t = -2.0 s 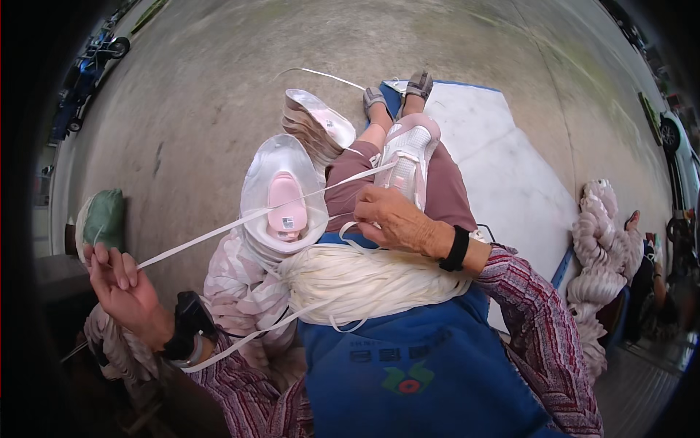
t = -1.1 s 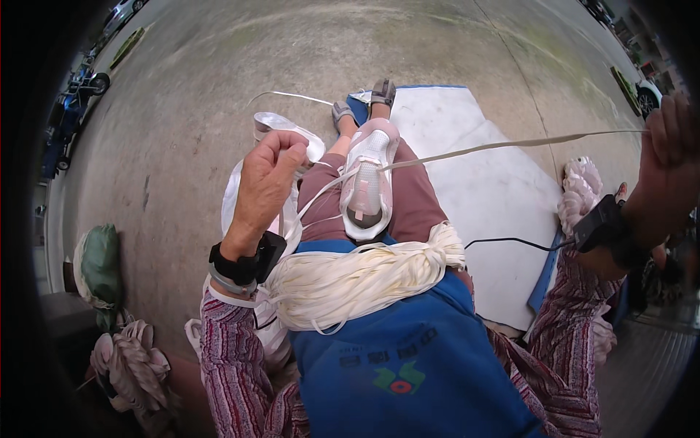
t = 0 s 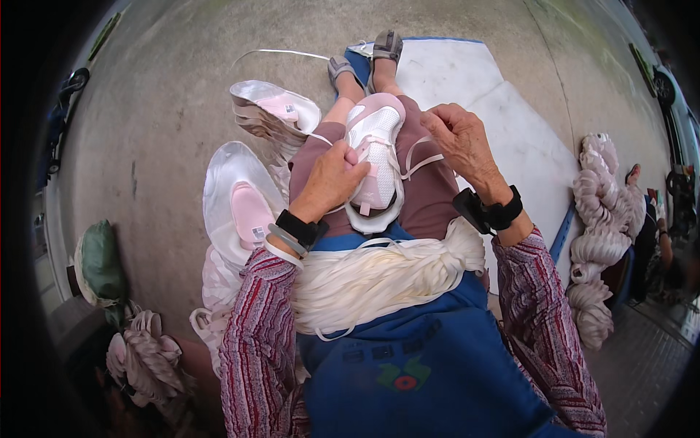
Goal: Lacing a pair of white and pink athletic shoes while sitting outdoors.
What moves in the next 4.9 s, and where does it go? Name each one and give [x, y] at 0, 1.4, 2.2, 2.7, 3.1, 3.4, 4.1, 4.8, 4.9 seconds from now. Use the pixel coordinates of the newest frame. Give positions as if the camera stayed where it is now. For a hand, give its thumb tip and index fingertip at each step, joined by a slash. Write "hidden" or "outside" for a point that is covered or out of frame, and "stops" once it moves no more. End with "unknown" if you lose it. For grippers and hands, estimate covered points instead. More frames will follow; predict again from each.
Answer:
white and pink shoe: [375, 162] [376, 166] [376, 164] [379, 168] [374, 166] [373, 198] stops
flat white shoelace: [409, 159] [366, 143] [373, 139] [379, 145] [377, 142] [408, 186] [383, 198] [379, 226] [382, 228]
left hand: [363, 166]/[350, 165] [366, 155]/[353, 154] [363, 157]/[349, 157] [368, 156]/[355, 155] [350, 149]/[346, 151] [367, 136]/[374, 125] [374, 227]/[404, 212] [375, 240]/[388, 243] [375, 240]/[388, 244]
right hand: [418, 123]/[420, 130] [379, 140]/[382, 131] [389, 145]/[395, 144] [400, 150]/[404, 148] [407, 161]/[420, 164] [445, 140]/[437, 152] [383, 223]/[369, 211] [403, 218]/[382, 211] [408, 215]/[384, 206]

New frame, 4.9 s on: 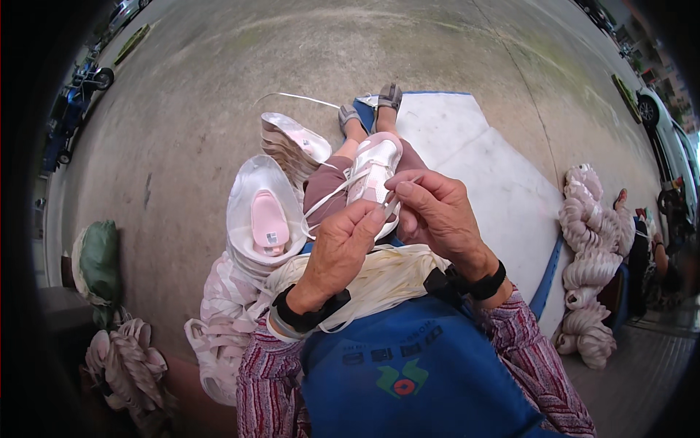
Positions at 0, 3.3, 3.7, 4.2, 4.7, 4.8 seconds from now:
flat white shoelace: [383, 204] [547, 191] [601, 129] [604, 136] [595, 169] [602, 165]
left hand: [378, 212]/[387, 224] [398, 176]/[398, 172] [405, 172]/[407, 168] [441, 196]/[444, 189] [424, 251]/[437, 235] [406, 270]/[422, 251]

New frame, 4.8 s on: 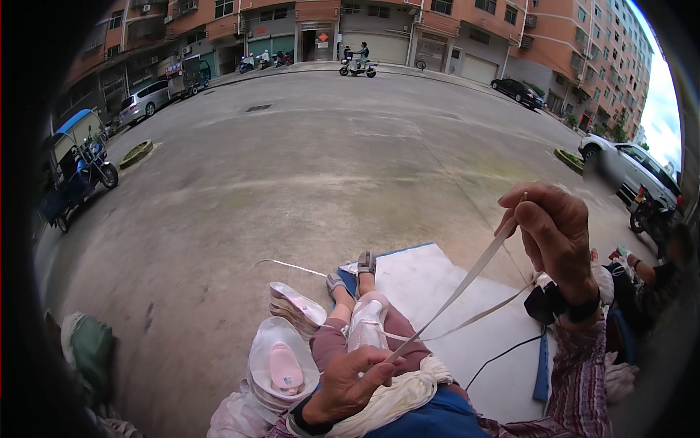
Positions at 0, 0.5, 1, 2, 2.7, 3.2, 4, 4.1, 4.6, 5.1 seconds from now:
flat white shoelace: [457, 296] [394, 332] [423, 362] [535, 325] [444, 350] [562, 346] [442, 372] [439, 363] [366, 330] [362, 335]
left hand: [389, 367]/[397, 359] [231, 377]/[258, 375] [160, 394]/[183, 381] [455, 333]/[471, 308] [289, 332]/[313, 263] [472, 366]/[488, 301] [260, 325]/[271, 302] [252, 313]/[257, 290] [355, 331]/[341, 327] [356, 346]/[343, 344]
right hand: [525, 202]/[504, 199] [617, 77]/[583, 53] [608, 69]/[562, 43] unknown

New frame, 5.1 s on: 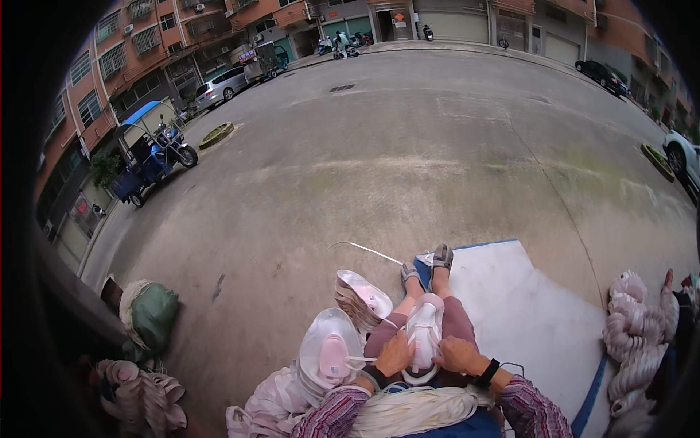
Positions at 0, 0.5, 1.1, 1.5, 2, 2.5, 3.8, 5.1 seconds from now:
flat white shoelace: [423, 334] [436, 339] [423, 324] [424, 321] stops
left hand: [414, 344]/[402, 339] [414, 337]/[402, 338] [415, 324]/[414, 322] [418, 321]/[417, 321] [420, 327]/[419, 324] [421, 325]/[418, 323] [420, 326]/[420, 323] [423, 321]/[415, 319]
right hand: [437, 356]/[445, 351] [454, 315]/[454, 316] [434, 327]/[436, 327] [435, 323]/[436, 321] [433, 330]/[438, 328] [437, 324]/[441, 321] [433, 331]/[440, 331] [431, 327]/[435, 327]

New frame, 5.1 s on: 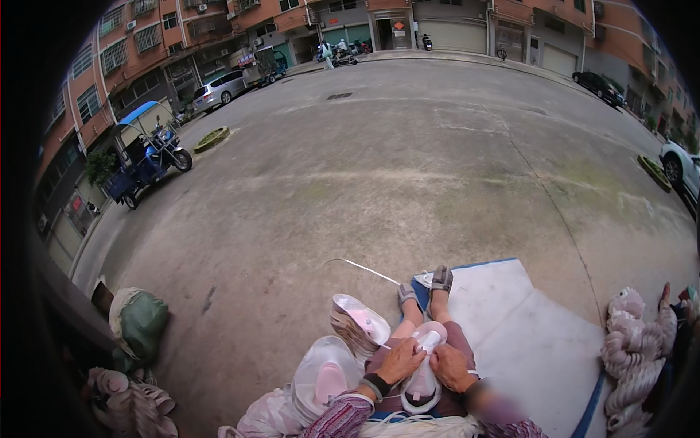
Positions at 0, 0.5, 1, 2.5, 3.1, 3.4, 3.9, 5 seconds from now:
right hand: [431, 356]/[435, 356] [431, 355]/[435, 355] [434, 357]/[438, 357] [455, 345]/[454, 346] [449, 348]/[448, 347] [452, 353]/[452, 354] [450, 375]/[456, 374] [433, 377]/[437, 378]

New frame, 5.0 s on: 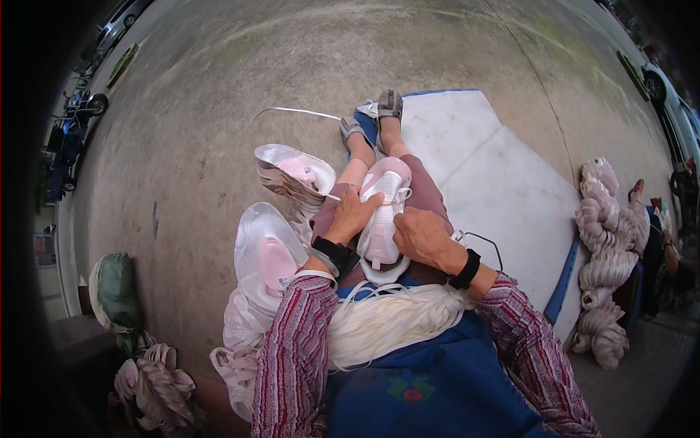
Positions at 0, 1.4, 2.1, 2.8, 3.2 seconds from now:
flat white shoelace: [397, 204] [386, 202] [385, 213] [397, 227] [428, 269]
left hand: [380, 195]/[359, 190] [351, 193]/[359, 188] [381, 211]/[391, 206] [394, 225]/[399, 223] [411, 267]/[409, 255]
right hand: [399, 231]/[404, 231] [411, 242]/[410, 244] [387, 227]/[385, 205] [403, 226]/[401, 215] [521, 213]/[488, 226]

